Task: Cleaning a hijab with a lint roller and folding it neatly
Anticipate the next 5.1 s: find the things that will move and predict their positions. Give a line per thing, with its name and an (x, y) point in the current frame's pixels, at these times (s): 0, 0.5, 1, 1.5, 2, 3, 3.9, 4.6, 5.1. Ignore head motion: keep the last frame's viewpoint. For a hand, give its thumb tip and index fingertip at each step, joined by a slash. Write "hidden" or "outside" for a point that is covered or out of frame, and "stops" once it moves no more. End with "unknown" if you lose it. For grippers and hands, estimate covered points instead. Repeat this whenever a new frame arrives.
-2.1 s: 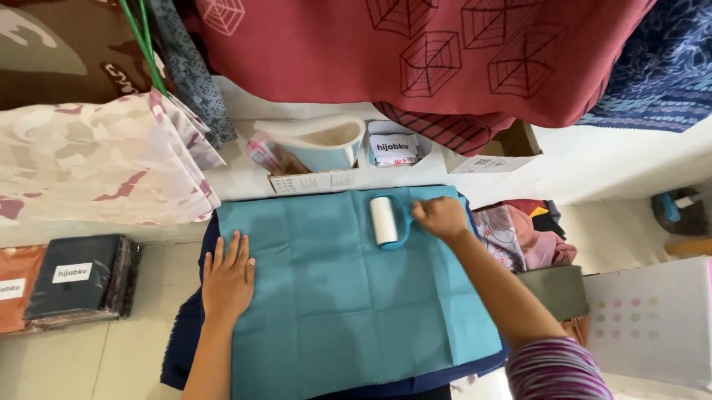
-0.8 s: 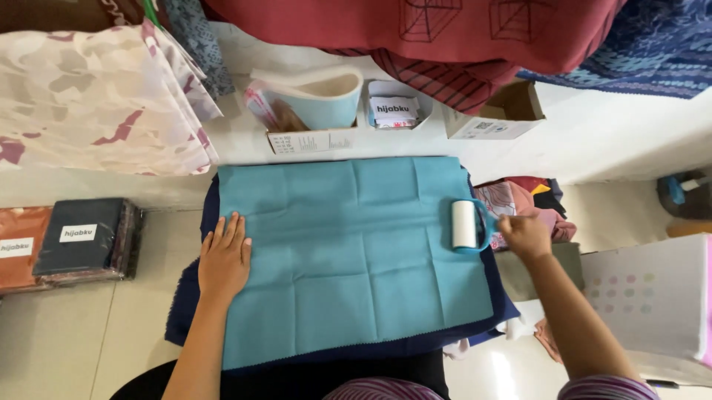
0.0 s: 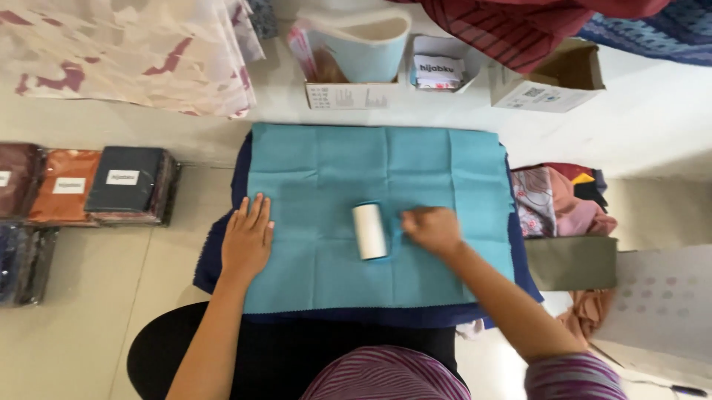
blue-handled lint roller: (383, 230) (450, 236) (395, 255) (443, 259) (437, 276) (596, 84) (569, 87) stops
teal hijab: (376, 217) (376, 217) (376, 217) (376, 217) (376, 217) (376, 217) (381, 218) (380, 201) (376, 250)
left hand: (272, 223)/(269, 198) (274, 224)/(267, 201) (284, 243)/(277, 217) (286, 242)/(280, 217) (288, 245)/(281, 218) (284, 251)/(275, 224) (270, 295)/(273, 290) (284, 256)/(274, 227) (223, 310)/(235, 285)
right hand: (406, 217)/(421, 230) (478, 231)/(488, 237) (422, 245)/(432, 258) (472, 252)/(485, 265) (461, 265)/(474, 282) (599, 87)/(591, 109) (448, 304)/(445, 289) (466, 267)/(460, 249) (556, 306)/(548, 301)

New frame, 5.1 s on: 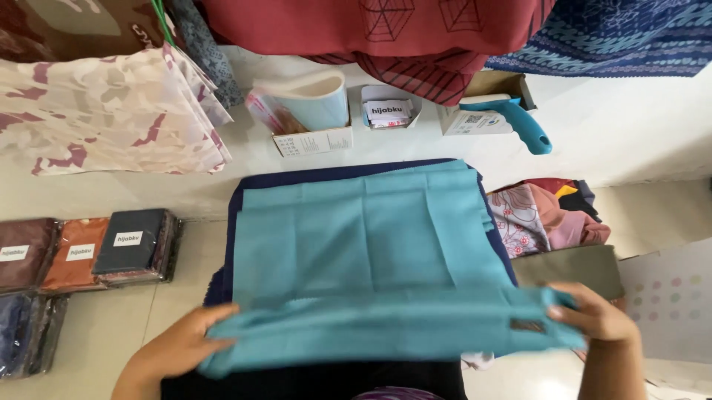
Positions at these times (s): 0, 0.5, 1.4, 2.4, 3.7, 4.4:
left hand: (229, 348)/(239, 323) (259, 288)/(265, 266) (254, 279)/(244, 269) (236, 318)/(239, 309) (216, 364)/(223, 350) (211, 383)/(220, 377)
right hand: (553, 313)/(545, 308) (496, 249)/(494, 250) (489, 261)/(484, 248) (474, 253)/(470, 244) (535, 310)/(524, 302) (553, 344)/(565, 350)

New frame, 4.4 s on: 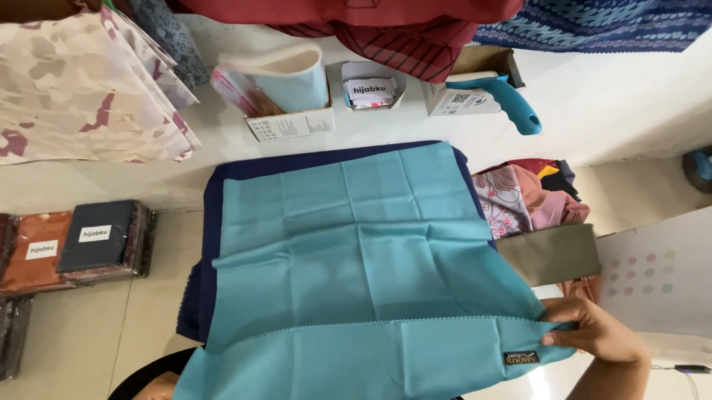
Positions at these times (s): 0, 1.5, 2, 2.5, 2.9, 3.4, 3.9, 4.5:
teal hijab: (358, 278) (355, 259) (354, 251) (353, 252) (362, 253) (363, 264) (358, 262) (368, 266)
left hand: (192, 388)/(201, 381) (237, 207)/(234, 212) (234, 215)/(228, 217) (233, 220)/(228, 223) (241, 218)/(231, 212) (234, 223)/(231, 221) (233, 218)/(227, 212) (197, 217)/(184, 212)
right hand: (540, 339)/(552, 344) (449, 166)/(456, 169) (450, 172)/(458, 170) (450, 169)/(458, 169) (456, 168)/(466, 160) (455, 174)/(462, 169) (457, 165)/(461, 161) (541, 168)/(548, 162)

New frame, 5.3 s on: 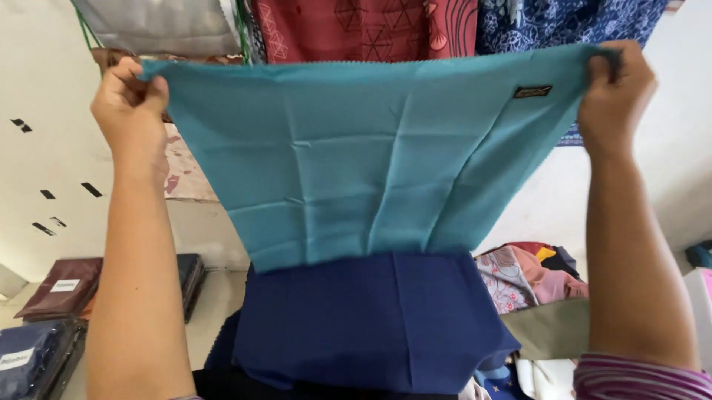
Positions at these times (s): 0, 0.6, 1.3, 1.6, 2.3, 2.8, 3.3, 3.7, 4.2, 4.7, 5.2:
teal hijab: (367, 161) (377, 174) (370, 202) (364, 303) (363, 327) (360, 331) (361, 334) (355, 305) (359, 302) (360, 300) (362, 297)
left hand: (162, 86)/(148, 74) (190, 115)/(184, 103) (157, 216)/(144, 198) (162, 390)/(167, 369) (223, 331)/(225, 322) (262, 280)/(257, 273) (261, 276)/(257, 275) (253, 251)/(249, 252) (277, 246)/(271, 246) (289, 277)/(284, 264) (275, 294)/(271, 285)
right hand: (596, 63)/(589, 59) (586, 90)/(582, 86) (614, 168)/(611, 172) (593, 350)/(579, 345) (511, 319)/(511, 326) (453, 274)/(454, 264) (446, 275)/(448, 270) (456, 238)/(459, 232) (443, 238)/(442, 230) (429, 268)/(430, 256) (429, 287)/(435, 277)

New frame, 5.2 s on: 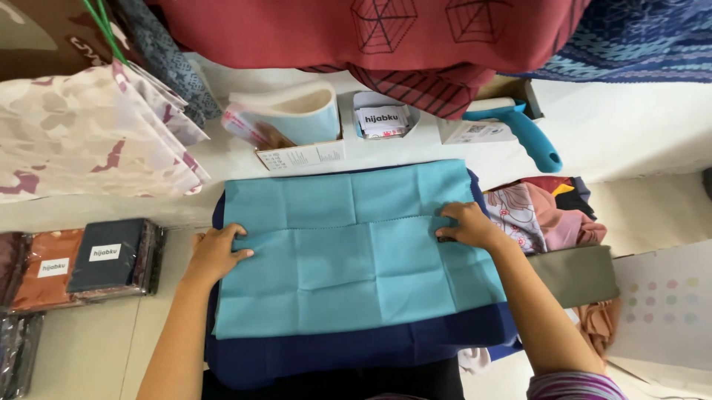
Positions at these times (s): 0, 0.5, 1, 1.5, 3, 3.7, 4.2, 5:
blue-handled lint roller: (514, 120) (514, 120) (514, 120) (514, 120) (514, 120) (585, 124) (306, 204) (502, 172)
teal hijab: (356, 250) (353, 250) (360, 276) (362, 270) stops
left hand: (249, 252)/(242, 240) (223, 285)/(218, 277) outside/(222, 397) (229, 333)/(224, 318) (248, 214)/(225, 201) (185, 236)/(179, 225) (258, 214)/(250, 202) (264, 219)/(254, 201)
right hand: (436, 235)/(443, 222) (476, 249)/(475, 245) (521, 367)/(528, 366) (485, 297)/(480, 285) (575, 154)/(559, 152) (610, 170)/(595, 157) (307, 190)/(336, 194) (516, 159)/(536, 177)

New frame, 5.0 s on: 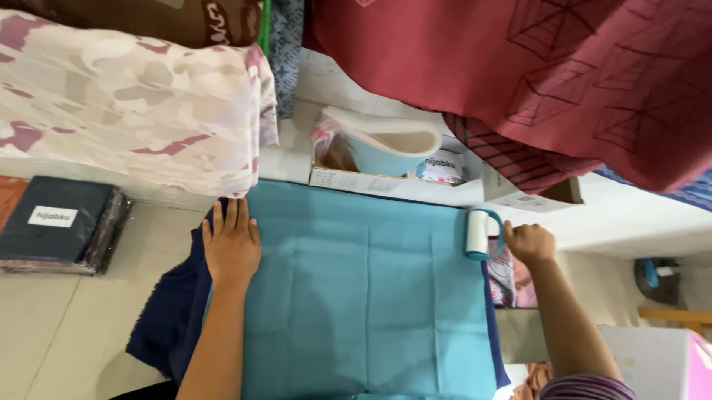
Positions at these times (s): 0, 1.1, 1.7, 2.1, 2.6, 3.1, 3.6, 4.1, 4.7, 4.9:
blue-handled lint roller: (489, 234) (478, 250) (279, 250) (458, 261) (309, 286) (422, 275) (343, 299) (406, 306) (578, 242) (586, 212)
left hand: (252, 222)/(244, 199) (250, 221)/(239, 200) (250, 239)/(246, 217) (256, 246)/(250, 220) (243, 253)/(238, 231) (235, 268)/(228, 241) (233, 266)/(227, 240) (230, 269)/(224, 241) (225, 270)/(218, 242) (222, 274)/(212, 246)
right hand: (504, 225)/(514, 246) (492, 247)/(501, 254) (292, 232)/(314, 248) (471, 250)/(482, 271) (324, 266)/(347, 277) (436, 261)/(451, 282) (363, 280)/(374, 291) (415, 288)/(430, 308) (595, 234)/(560, 269) (590, 205)/(560, 216)

